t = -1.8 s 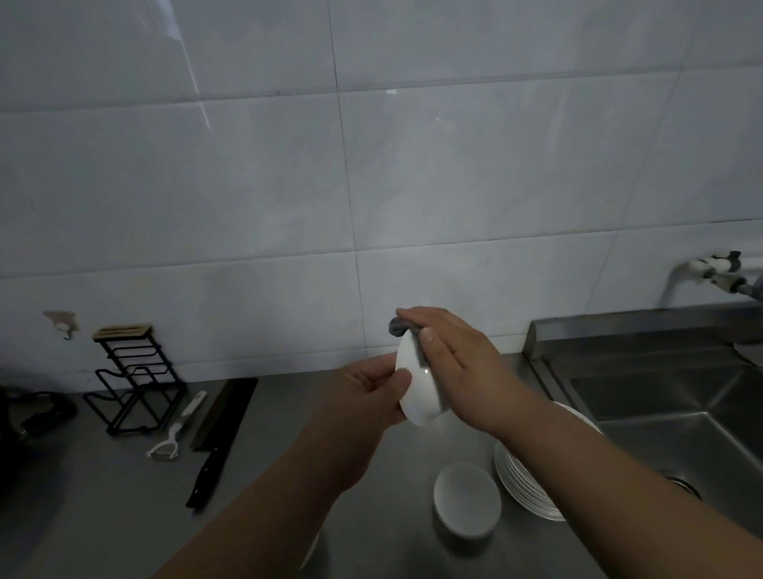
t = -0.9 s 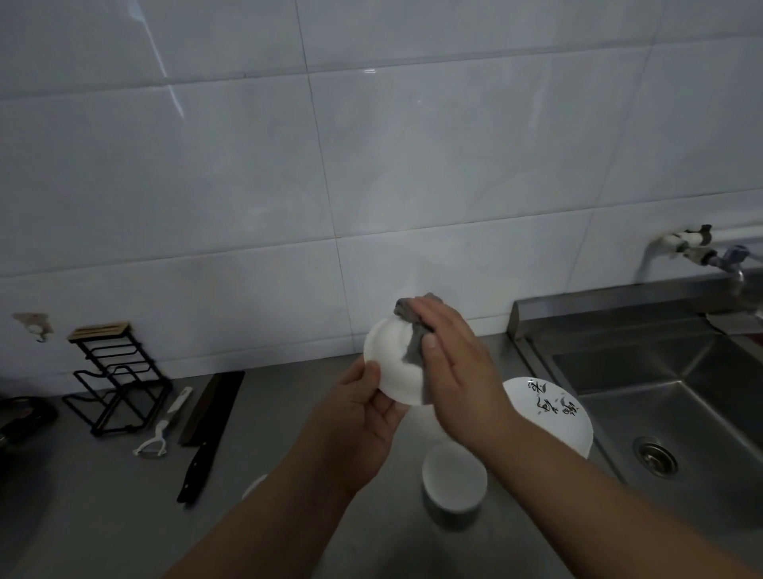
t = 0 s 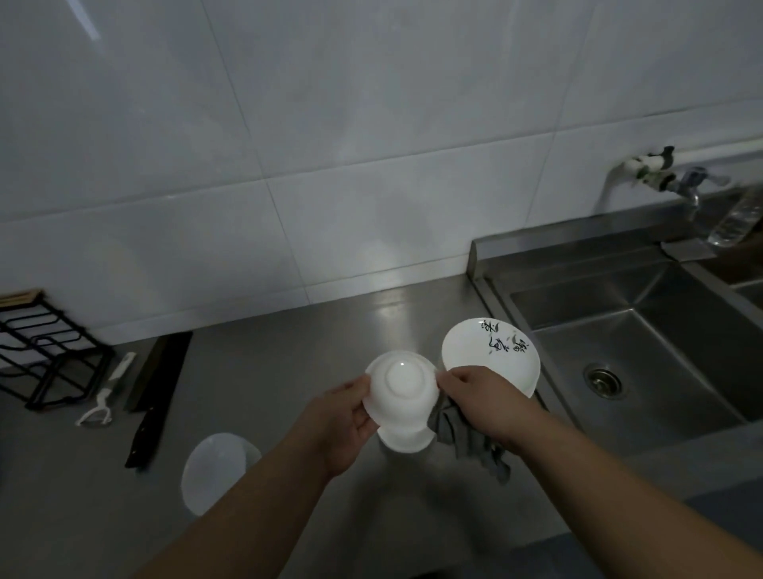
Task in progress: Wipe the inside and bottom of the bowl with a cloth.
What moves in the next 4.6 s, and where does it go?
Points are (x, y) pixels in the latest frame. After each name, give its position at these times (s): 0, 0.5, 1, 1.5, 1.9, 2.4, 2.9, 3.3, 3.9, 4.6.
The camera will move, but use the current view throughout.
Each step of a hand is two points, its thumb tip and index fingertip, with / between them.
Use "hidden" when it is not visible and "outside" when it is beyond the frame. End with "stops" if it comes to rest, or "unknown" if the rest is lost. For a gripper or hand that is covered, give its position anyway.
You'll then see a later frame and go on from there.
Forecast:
gray cloth: (465, 436) (462, 458) (455, 457) (419, 439) (303, 463) (271, 514) (301, 535) (383, 570) (344, 512) (339, 531)
small white bowl: (401, 388) (416, 417) (407, 413) stops
small white bowl: (217, 473) (217, 473) (217, 473) (217, 473) (217, 473) (204, 476) (237, 483) (317, 518) (325, 534) (332, 532)
left hand: (369, 380)/(379, 377) (384, 409)/(387, 407) (390, 420)/(381, 408) (359, 424)/(347, 402) (210, 469)/(198, 450) (193, 495)/(183, 482) (221, 500)/(207, 477) (298, 538)/(288, 511) (320, 553)/(309, 533) (309, 548)/(313, 527)
right hand: (439, 368)/(451, 404) (442, 411)/(447, 410) (431, 412)/(428, 397) (409, 410)/(414, 391) (279, 438)/(293, 424) (236, 471)/(252, 471) (279, 480)/(293, 489) (348, 515)/(366, 522) (351, 515)/(346, 498) outside/(328, 542)

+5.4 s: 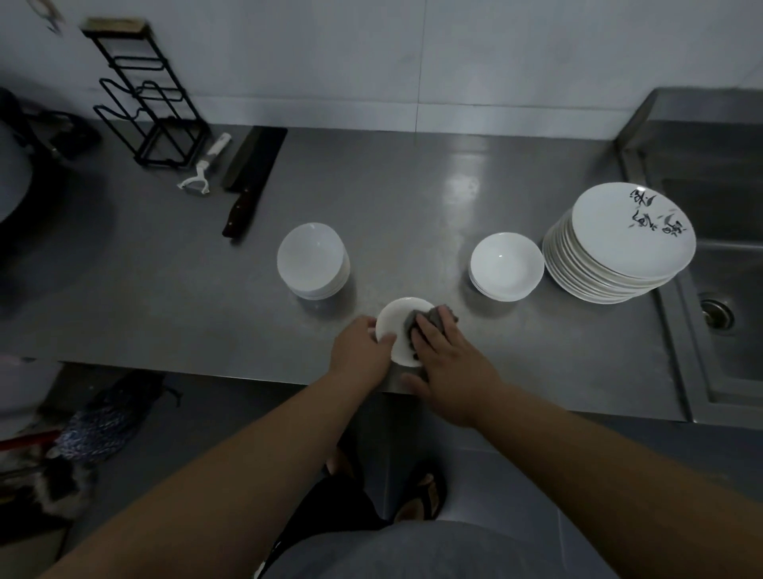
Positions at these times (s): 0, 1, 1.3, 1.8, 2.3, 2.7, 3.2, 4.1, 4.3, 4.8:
gray cloth: (423, 325) (408, 323) (426, 323) (458, 347) (454, 280) (408, 173) (390, 141) (303, 37) outside outside
small white bowl: (407, 331) (405, 351) (408, 341) (418, 307) (400, 228) (358, 115) (315, 67) (302, 55) (318, 52) (411, 38)
left hand: (390, 331)/(381, 324) (390, 327)/(394, 326) (387, 343)/(394, 334) (394, 308)/(385, 291) (355, 226)/(365, 228) (304, 129)/(321, 94) (270, 78)/(275, 41) (273, 64)/(302, 40) (302, 63)/(329, 45) (368, 46)/(395, 31)
right hand: (404, 376)/(420, 335) (413, 380)/(403, 333) (408, 368)/(420, 326) (447, 301)/(464, 335) (448, 225)/(452, 259) (436, 103)/(411, 167) (389, 87)/(376, 67) (297, 100)/(319, 31) (345, 10)/outside outside

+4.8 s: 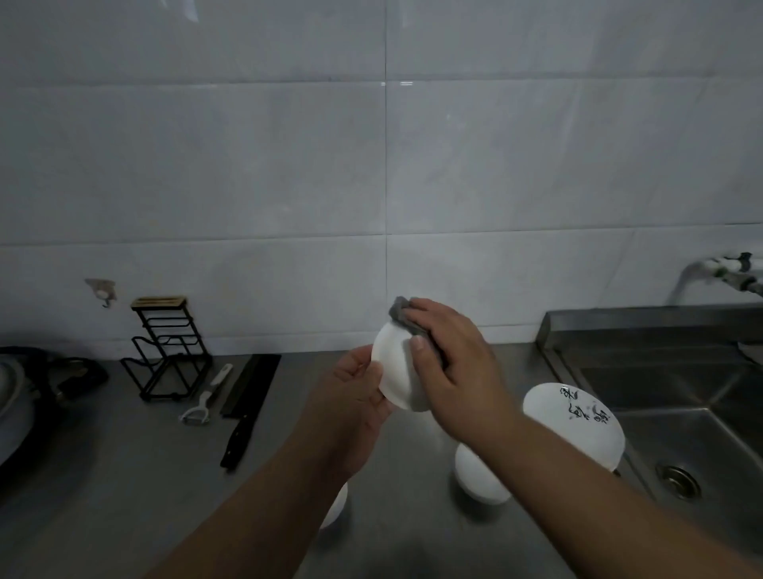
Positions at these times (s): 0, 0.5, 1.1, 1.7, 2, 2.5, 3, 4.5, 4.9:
gray cloth: (408, 319) (475, 289) (464, 267) (467, 268) (467, 295) (485, 326) (566, 520) (490, 454) (380, 470)
small white bowl: (405, 365) (442, 323) (432, 301) (450, 314) (437, 313) (459, 360) (496, 476) (485, 462) (485, 462)
left hand: (375, 357)/(389, 343) (416, 319)/(427, 318) (409, 322)/(412, 300) (414, 319)/(427, 307) (422, 338)/(437, 323) (425, 367)/(437, 354) (461, 454)/(461, 466) (428, 457)/(422, 435) (291, 487)/(277, 470)
right hand: (418, 336)/(406, 308) (476, 309)/(460, 270) (481, 280)/(475, 249) (481, 286)/(474, 256) (455, 336)/(479, 281) (498, 319)/(472, 325) (537, 464)/(533, 499) (473, 457)/(482, 452) (359, 476)/(376, 476)

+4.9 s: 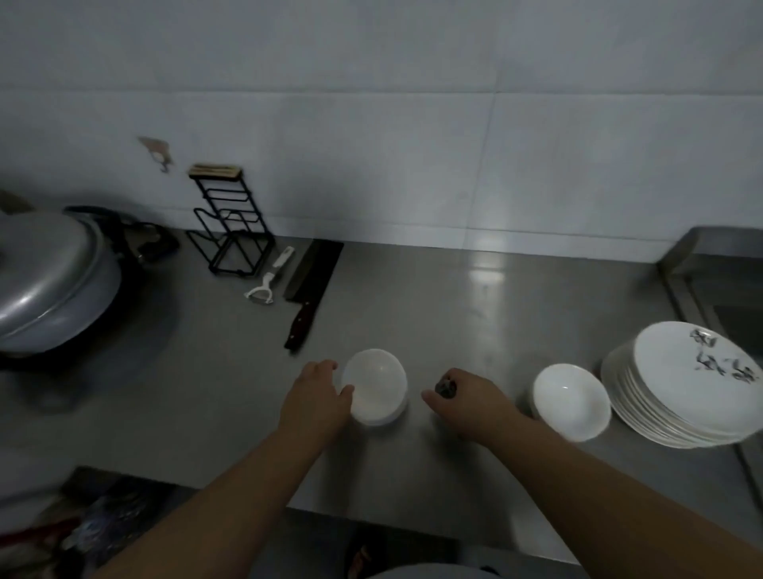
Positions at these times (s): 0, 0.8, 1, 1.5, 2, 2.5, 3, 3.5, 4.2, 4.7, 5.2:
gray cloth: (446, 388) (450, 404) (496, 440) (530, 457) (484, 424) (477, 428) (475, 423) (484, 433) (489, 446) (495, 450) (495, 454)
small white bowl: (373, 384) (405, 381) (451, 414) (479, 455) (468, 450) (470, 448) (472, 454) (474, 446) (473, 444) (480, 442) (484, 446)
left hand: (350, 386)/(336, 366) (386, 394)/(377, 361) (432, 425)/(422, 396) (449, 457)/(440, 429) (443, 450)/(447, 430) (443, 434)/(448, 428) (443, 433)/(446, 432) (451, 450)/(445, 442) (441, 454)/(437, 449) (465, 449)/(449, 452) (457, 464)/(456, 455)
right hand: (423, 391)/(440, 392) (429, 399)/(441, 400) (475, 434)/(486, 436) (512, 450)/(522, 452) (456, 491)/(464, 432) (461, 502)/(460, 442) (476, 488)/(478, 441) (465, 499)/(473, 453) (468, 493)/(473, 465) (460, 504)/(469, 467) (471, 488)/(473, 476)

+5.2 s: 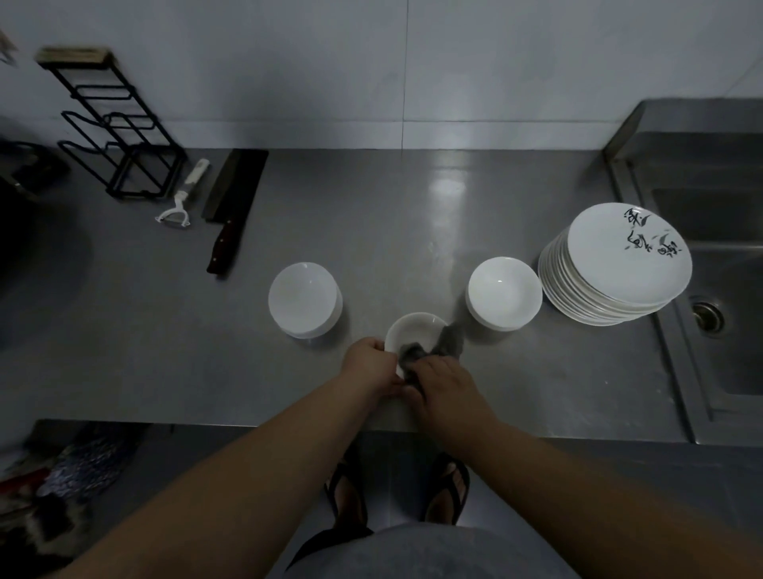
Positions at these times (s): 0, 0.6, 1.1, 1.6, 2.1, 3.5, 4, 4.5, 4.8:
gray cloth: (432, 351) (466, 382) (462, 288) (540, 202) (426, 200) (474, 233) (468, 217) (554, 248) (583, 252)
small white bowl: (417, 344) (410, 305) (433, 186) (389, 102) (401, 123) (475, 112) (478, 53) (558, 109) (535, 97)
left hand: (395, 365)/(394, 357) (376, 306)/(374, 304) (365, 159)/(395, 172) (335, 100)/(359, 64) (359, 121)/(394, 87) (446, 139)/(450, 118) (477, 126)/(479, 56) (516, 73)/(531, 104) (460, 66)/(510, 53)
right hand: (406, 384)/(412, 374) (446, 292)/(447, 312) (502, 153)/(469, 169) (542, 95)/(512, 46) (433, 112)/(420, 11) (586, 51)/outside (559, 100)/outside (651, 44)/outside (652, 16)/outside

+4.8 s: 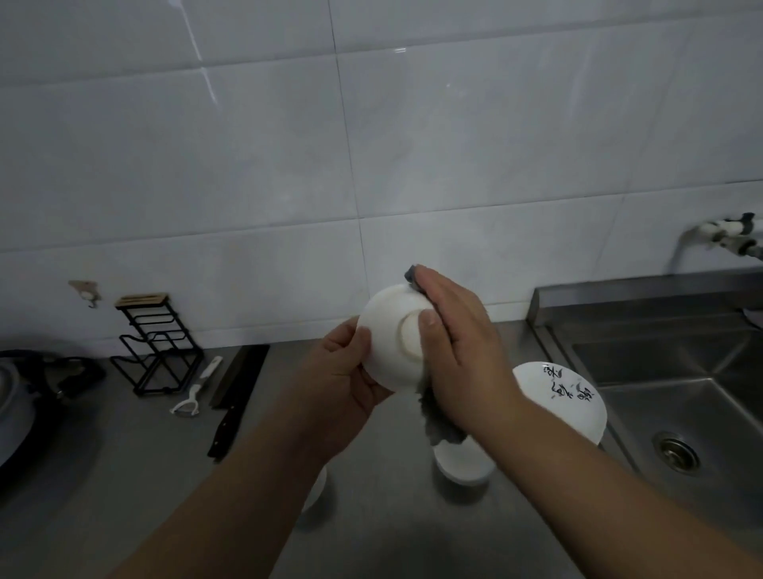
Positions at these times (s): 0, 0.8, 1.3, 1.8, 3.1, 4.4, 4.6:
gray cloth: (439, 412) (454, 403) (420, 269) (430, 463) (518, 486) (334, 510) (328, 521)
small white bowl: (399, 337) (411, 345) (381, 305) (376, 391) (466, 442) (459, 444) (459, 444)
small white bowl: (315, 487) (315, 487) (315, 487) (315, 487) (315, 487) (315, 487) (263, 462)
left hand: (363, 327)/(388, 317) (377, 327)/(397, 323) (374, 331)/(396, 312) (344, 379)/(366, 374) (451, 441)/(449, 431) (268, 481)/(263, 470) (270, 478)/(261, 462)
right hand: (431, 310)/(423, 273) (438, 301)/(420, 275) (386, 326)/(416, 271) (413, 363)/(420, 405) (495, 446)/(491, 432) (308, 473)/(319, 452) (309, 471)/(321, 454)

